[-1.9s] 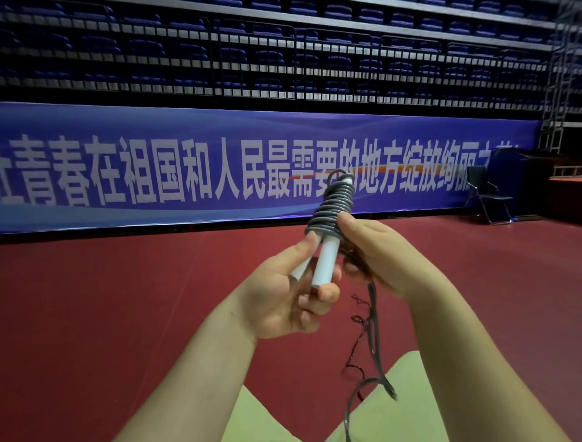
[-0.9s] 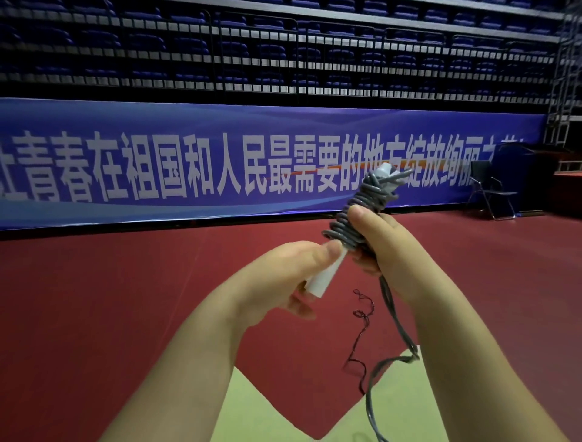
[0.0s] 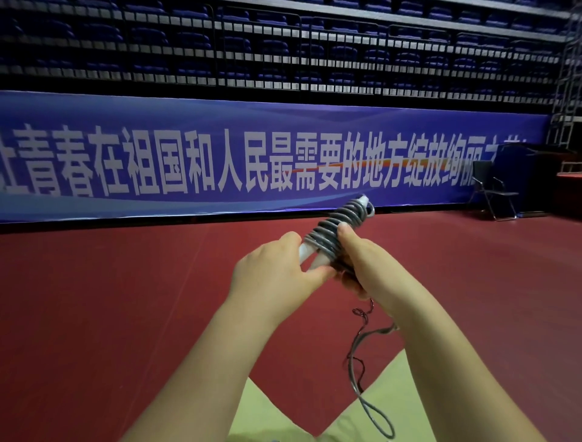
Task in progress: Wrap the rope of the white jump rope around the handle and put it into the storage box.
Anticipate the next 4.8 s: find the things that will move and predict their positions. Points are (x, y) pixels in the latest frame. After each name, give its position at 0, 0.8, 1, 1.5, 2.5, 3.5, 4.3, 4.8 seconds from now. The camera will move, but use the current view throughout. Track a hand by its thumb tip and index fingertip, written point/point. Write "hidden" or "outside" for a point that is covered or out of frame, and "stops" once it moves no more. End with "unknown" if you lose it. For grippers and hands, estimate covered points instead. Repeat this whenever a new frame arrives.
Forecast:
white-handled jump rope with gray cord: (330, 233) (335, 230) (336, 233) (353, 233) (329, 227) (347, 245) (329, 233) (326, 233)
left hand: (335, 259)/(300, 258) (322, 227)/(332, 281) (326, 234)/(327, 285) (351, 265)/(336, 275) (306, 223)/(331, 272) (341, 263)/(325, 268) (301, 228)/(332, 280) (306, 229)/(311, 275)
right hand: (336, 221)/(326, 267) (344, 213)/(334, 261) (345, 216)/(331, 260) (343, 234)/(335, 254) (339, 229)/(338, 254) (344, 243)/(332, 245) (337, 227)/(337, 255) (336, 225)/(335, 263)

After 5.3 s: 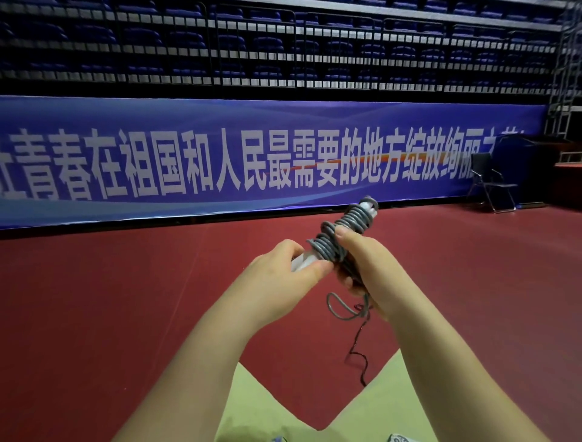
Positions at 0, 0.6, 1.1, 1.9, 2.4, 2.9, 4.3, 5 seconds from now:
white-handled jump rope with gray cord: (336, 239) (332, 244) (323, 242) (342, 264) (351, 263) (331, 266) (302, 267) (293, 261)
left hand: (329, 259)/(312, 258) (316, 241)/(357, 302) (303, 238)/(333, 296) (352, 288)/(344, 291) (344, 263)/(381, 298) (329, 271)/(341, 302) (320, 273)/(316, 248) (313, 269)/(302, 236)
right hand: (326, 231)/(324, 256) (339, 235)/(317, 253) (335, 240)/(347, 275) (330, 256)/(325, 264) (357, 248)/(327, 258) (343, 253)/(333, 276) (348, 252)/(353, 271) (351, 233)/(336, 222)

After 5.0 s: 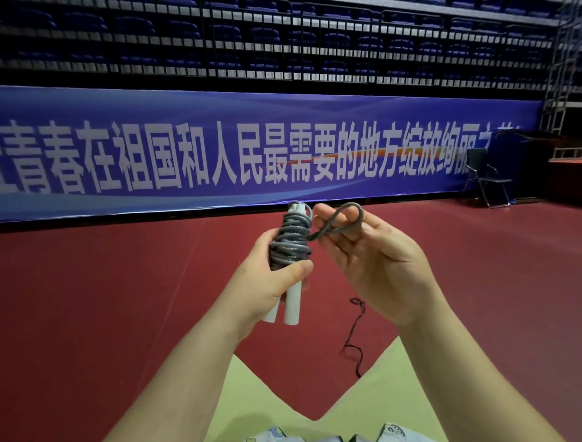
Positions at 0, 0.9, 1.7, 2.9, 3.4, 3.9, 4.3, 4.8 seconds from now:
white-handled jump rope with gray cord: (290, 252) (293, 252) (299, 265) (317, 241) (329, 255) (347, 272) (394, 272) (466, 376)
left hand: (310, 261)/(299, 228) (308, 251)/(315, 253) (310, 276)/(315, 214) (324, 259)/(335, 208) (332, 269)/(332, 247) (349, 270)/(354, 270) (393, 272)/(396, 267) (470, 355)/(468, 358)
right hand: (349, 224)/(334, 213) (337, 225)/(322, 221) (334, 225)/(317, 224) (338, 218)/(325, 221) (347, 229)/(334, 242) (363, 254)/(368, 262) (405, 266)/(395, 264) (471, 379)/(468, 378)

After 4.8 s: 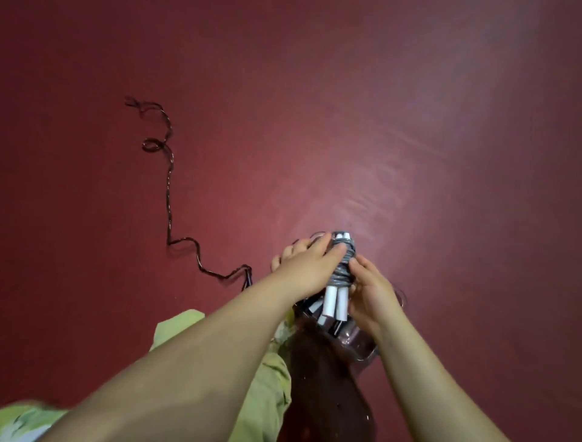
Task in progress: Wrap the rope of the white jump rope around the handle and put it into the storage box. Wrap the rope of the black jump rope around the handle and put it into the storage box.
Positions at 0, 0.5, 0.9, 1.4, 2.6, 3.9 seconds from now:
white-handled jump rope with gray cord: (339, 272) (330, 291) (319, 290) (319, 290) hidden hidden
black jump rope: (170, 214) (170, 214) (170, 214) (170, 214) (73, 257) outside
left hand: (340, 240)/(333, 229) (313, 260)/(302, 245) (292, 236)/(284, 220) (198, 261)/(195, 254) (10, 315)/outside outside
right hand: (344, 262)/(337, 252) (335, 291)/(342, 285) (320, 264)/(339, 251) (219, 252)/(222, 244) outside outside

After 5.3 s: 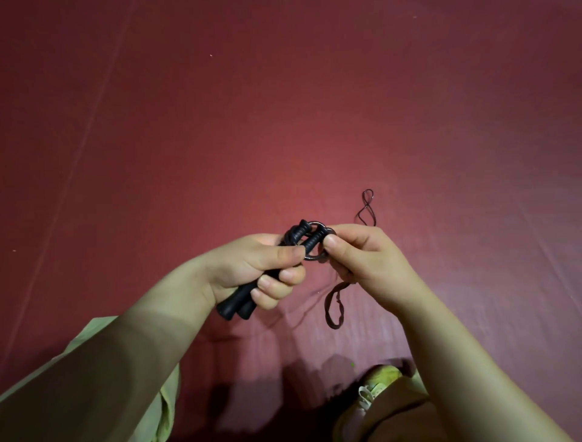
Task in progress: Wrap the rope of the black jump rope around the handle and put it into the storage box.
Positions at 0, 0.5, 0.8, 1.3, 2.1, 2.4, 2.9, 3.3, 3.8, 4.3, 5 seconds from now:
black jump rope: (293, 251) (298, 247) (297, 241) (288, 225) (335, 297) (322, 265) (307, 246) (312, 238) (322, 261) (326, 277) (350, 259)
left hand: (309, 256)/(313, 257) (317, 262)/(308, 269) (312, 231)/(303, 268) (296, 222)/(284, 256) (347, 299)/(318, 323) (331, 246)/(325, 297) (307, 220)/(328, 267) (301, 235)/(296, 269) (327, 283)/(316, 289) (313, 268)/(315, 325) (347, 266)/(325, 271)
right hand: (322, 237)/(309, 249) (320, 227)/(337, 253) (311, 227)/(328, 261) (315, 243)/(315, 258) (341, 274)/(349, 269) (335, 209)/(318, 235) (335, 217)/(325, 240) (331, 223)/(310, 263) (334, 240)/(331, 272) (343, 262)/(340, 300) (362, 233)/(355, 273)

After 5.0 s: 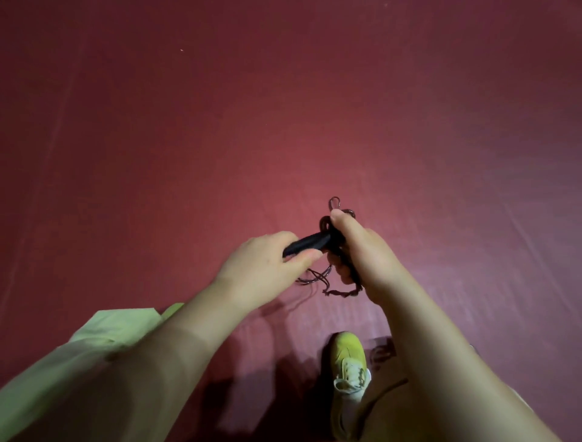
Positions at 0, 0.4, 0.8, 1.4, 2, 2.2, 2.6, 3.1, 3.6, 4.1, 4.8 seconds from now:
black jump rope: (323, 241) (330, 238) (304, 243) (309, 251) (309, 238) (307, 241) (303, 237) (306, 250) (324, 241) (299, 246) (297, 257)
left hand: (315, 245)/(296, 252) (302, 224)/(326, 287) (289, 242)/(287, 281) (292, 226)/(297, 274) (301, 238)/(319, 277) (297, 241)/(313, 275) (290, 237)/(296, 262) (304, 272)/(284, 276) (303, 237)/(339, 287) (287, 240)/(292, 281) (282, 258)/(264, 283)
right hand: (328, 212)/(324, 252) (341, 204)/(319, 238) (308, 222)/(307, 258) (313, 222)/(319, 246) (322, 207)/(293, 242) (323, 218)/(295, 245) (318, 221)/(324, 260) (309, 229)/(306, 262) (331, 216)/(313, 233) (316, 222)/(311, 265) (299, 231)/(290, 279)

